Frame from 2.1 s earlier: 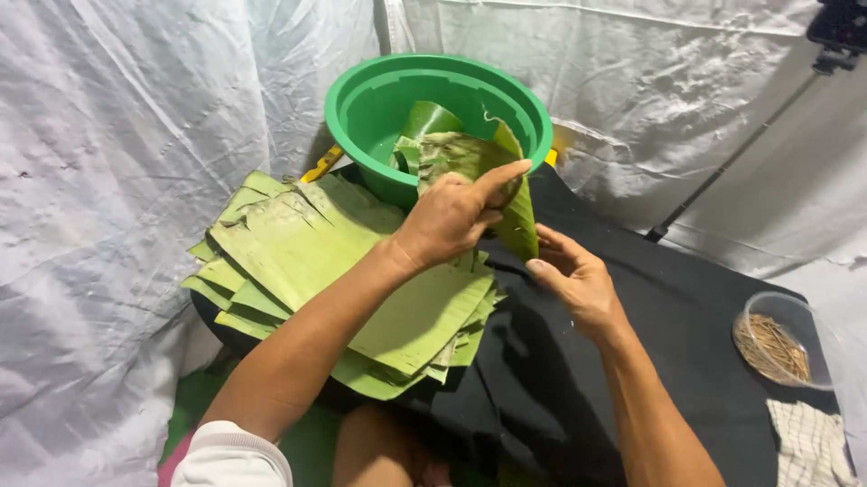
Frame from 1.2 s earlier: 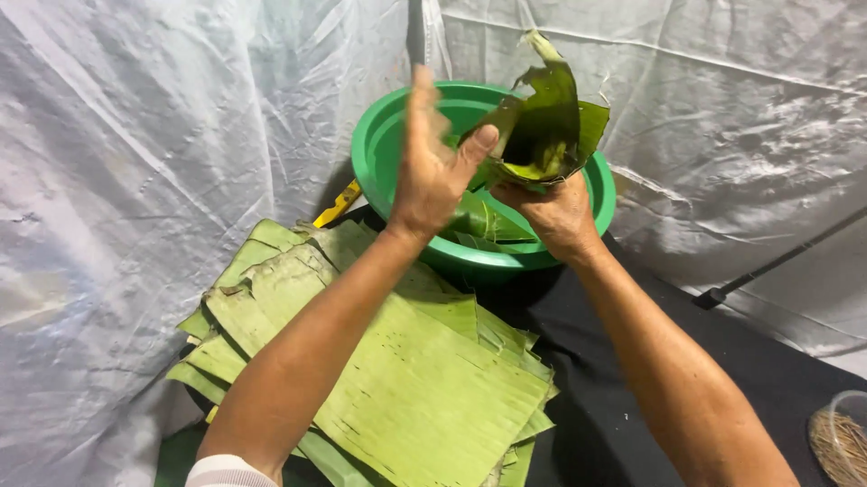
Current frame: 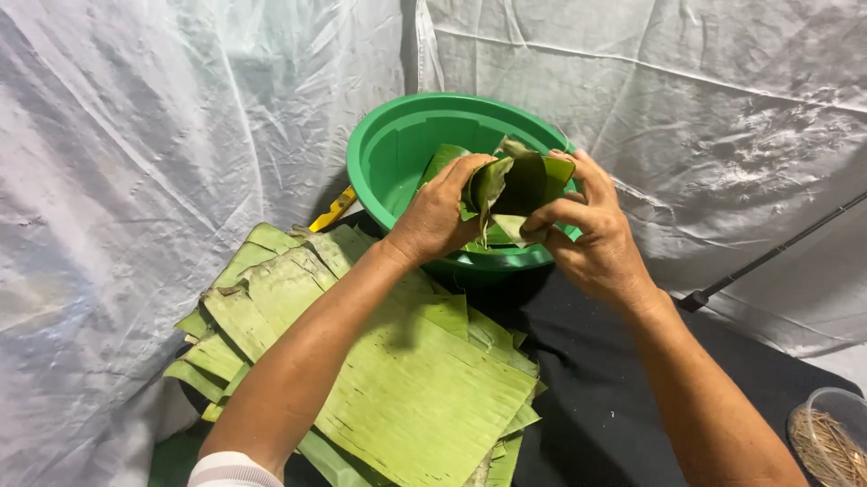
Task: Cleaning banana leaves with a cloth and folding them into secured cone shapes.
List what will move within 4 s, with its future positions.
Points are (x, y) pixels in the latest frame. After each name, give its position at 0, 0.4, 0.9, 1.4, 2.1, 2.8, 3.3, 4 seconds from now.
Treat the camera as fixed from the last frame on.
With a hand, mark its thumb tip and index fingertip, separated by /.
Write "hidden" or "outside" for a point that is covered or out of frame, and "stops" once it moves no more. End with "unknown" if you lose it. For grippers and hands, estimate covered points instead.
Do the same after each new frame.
pinned banana leaf cone: (519, 193) (511, 202) (484, 223) (465, 236) stops
banana leaf sheet with frayed end: (393, 372) (393, 372) (393, 372) (393, 372) (378, 358) outside outside outside
left hand: (492, 222)/(494, 157) (489, 218)/(498, 160) (446, 211)/(477, 179) (401, 199)/(432, 164) (286, 248)/(280, 215) (496, 383)/(515, 318) (536, 420)/(560, 410) (557, 431)/(558, 403)
right hand: (538, 228)/(523, 224) (549, 217)/(540, 211) (525, 245)/(511, 218) (542, 268)/(542, 243) (493, 369)/(506, 362) (758, 473)/(772, 473) outside outside

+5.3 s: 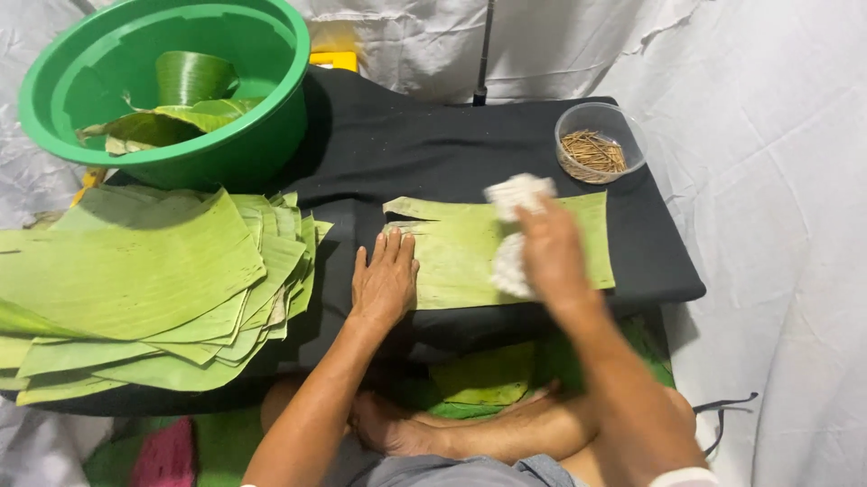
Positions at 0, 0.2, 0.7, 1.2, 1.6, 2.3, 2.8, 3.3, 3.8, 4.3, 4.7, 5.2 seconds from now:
banana leaf sheet with frayed end: (494, 252) (500, 248) (491, 254) (493, 247) (486, 246) (485, 247) (481, 239) (479, 222) (465, 247) (490, 251) (505, 241) (501, 244)
white checked cloth: (519, 235) (447, 262) (570, 242) (460, 267) (566, 251) (653, 247) (653, 247) (653, 247) (642, 247) (563, 244) (462, 242) (590, 237)
left hand: (415, 261)/(407, 236) (414, 262)/(404, 238) (414, 264)/(406, 238) (433, 292)/(426, 262) (432, 292)/(421, 260) (431, 290)/(421, 258) (429, 272)/(414, 245) (482, 312)/(425, 256) (359, 271)/(362, 235) (390, 251)/(389, 218) (392, 242)/(380, 202) (390, 243)/(382, 207)
right hand: (535, 224)/(523, 211) (433, 259)/(431, 237) (556, 236)/(561, 216) (449, 264)/(447, 244) (558, 244)/(556, 229) (573, 226)/(565, 203) (586, 237)/(582, 226) (512, 316)/(519, 288) (632, 254)/(648, 229) (578, 240)/(576, 215) (437, 248)/(443, 219) (576, 231)/(578, 211)

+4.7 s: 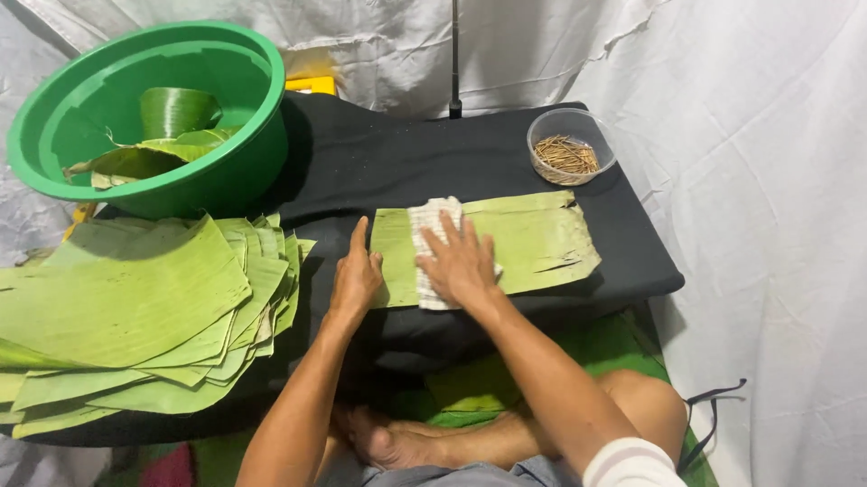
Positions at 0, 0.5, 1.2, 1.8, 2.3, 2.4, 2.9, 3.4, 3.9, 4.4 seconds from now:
banana leaf sheet with frayed end: (485, 249) (482, 252) (485, 254) (480, 252) (473, 252) (471, 252) (460, 227) (466, 241) (463, 246) (470, 243)
white checked cloth: (444, 253) (569, 240) (446, 267) (576, 246) (604, 247) (602, 247) (626, 235) (626, 235) (636, 236) (428, 251)
left hand: (376, 257)/(363, 219) (375, 258)/(365, 224) (376, 259)/(368, 228) (374, 260)/(366, 230) (383, 243)/(359, 207) (387, 234)/(363, 203) (362, 212)/(374, 199) (381, 284)/(390, 280) (374, 296)/(384, 290) (380, 291)/(389, 293)
right hand: (421, 260)/(426, 232) (556, 236)/(557, 216) (432, 259)/(430, 242) (567, 240)/(567, 222) (595, 241)/(589, 228) (582, 232)/(580, 216) (549, 208)/(538, 188) (565, 265)/(561, 245) (656, 236)/(658, 212) (417, 254)/(414, 225)

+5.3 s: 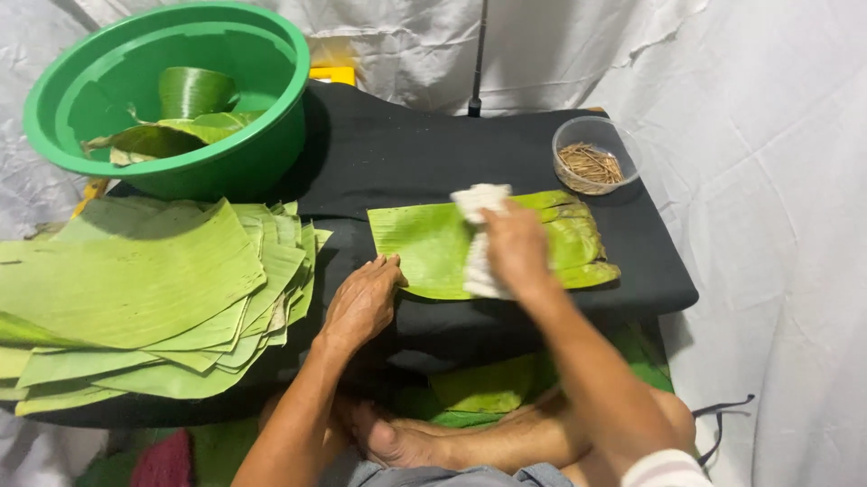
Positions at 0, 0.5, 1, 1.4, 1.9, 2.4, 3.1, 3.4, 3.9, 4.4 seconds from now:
banana leaf sheet with frayed end: (489, 246) (488, 245) (491, 247) (489, 243) (489, 245) (493, 240) (488, 241) (474, 235) (471, 234) (474, 249)
white checked cloth: (488, 241) (522, 237) (538, 236) (458, 253) (591, 244) (485, 254) (632, 262) (632, 262) (632, 262) (640, 257)
left hand: (390, 286)/(400, 287) (392, 284)/(399, 287) (394, 285)/(400, 288) (392, 286)/(399, 287) (394, 284)/(400, 287) (393, 285)/(400, 285) (393, 275)/(398, 268) (347, 240)/(364, 230) (367, 206)/(364, 192) (374, 229)/(378, 199)
right hand: (489, 222)/(481, 214) (506, 236)/(511, 215) (535, 221)/(522, 207) (440, 254)/(443, 232) (583, 231)/(579, 220) (470, 248)/(468, 234) (560, 262)/(572, 230) (594, 258)/(588, 243) (566, 197)/(575, 190) (644, 246)/(645, 219)

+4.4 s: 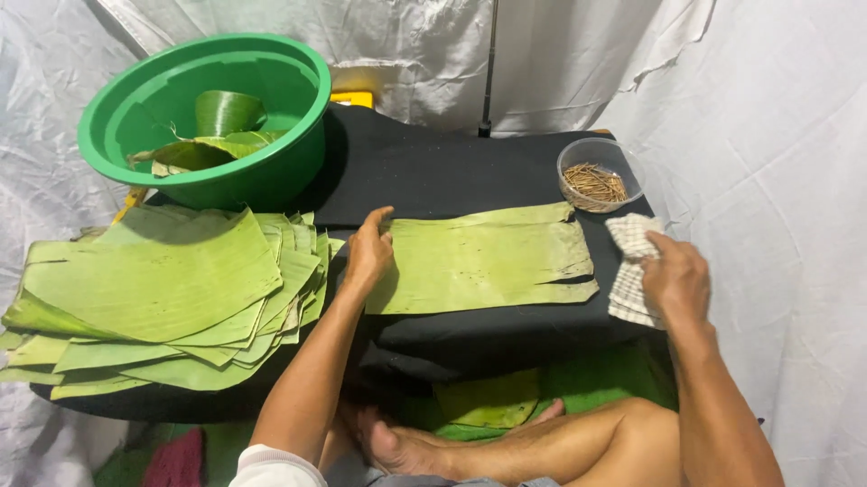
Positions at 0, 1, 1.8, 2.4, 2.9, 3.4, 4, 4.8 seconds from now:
banana leaf sheet with frayed end: (481, 261) (493, 260) (489, 256) (484, 265) (476, 276) stops
white checked cloth: (639, 271) (572, 253) (637, 270) stops
left hand: (385, 238)/(391, 210) (390, 249)/(413, 229) (393, 240)/(402, 217) (464, 270)/(465, 249) (453, 233)/(454, 222) (459, 243)/(471, 234) (451, 232)/(460, 229) (437, 233)/(444, 224)
right hand: (647, 263)/(648, 237) (557, 253)/(554, 236) (613, 225)/(599, 219) (574, 257)/(575, 225) (553, 290)/(532, 288) (551, 299)/(532, 299) (594, 278)/(593, 266) (534, 284)/(541, 265)

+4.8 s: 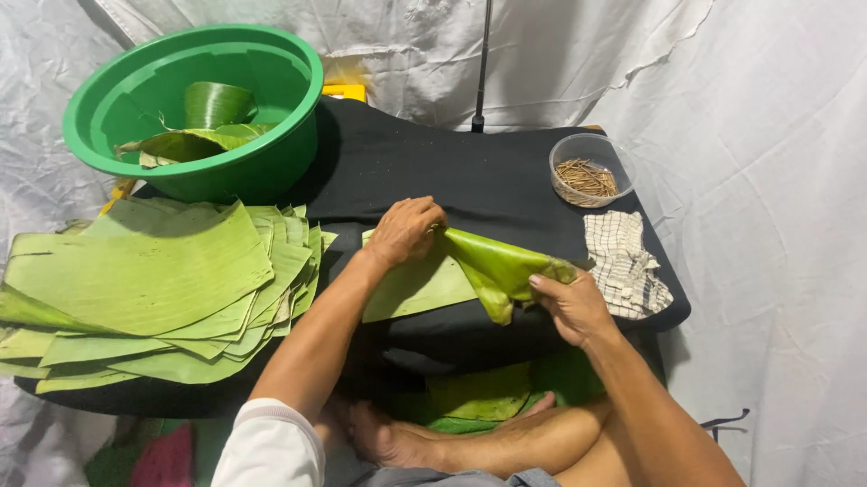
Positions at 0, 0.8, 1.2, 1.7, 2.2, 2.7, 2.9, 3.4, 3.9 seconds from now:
banana leaf sheet with frayed end: (477, 272) (492, 275) (493, 275) (495, 284) (485, 272) (495, 272) (499, 269) (505, 263) (492, 289)
left hand: (432, 231)/(439, 221) (442, 256)/(468, 232) (445, 219)/(462, 229) (454, 275)/(466, 241) (450, 255)/(461, 230) (439, 250)/(450, 220) (445, 242)/(456, 220) (448, 261)/(463, 222) (436, 243)/(455, 222)
right hand: (529, 281)/(535, 262) (568, 262)/(570, 250) (569, 282)/(576, 241) (551, 256)/(557, 248) (535, 285)/(533, 271) (556, 274)/(549, 267) (568, 261)/(565, 261) (570, 265)/(575, 260) (552, 311)/(555, 286)

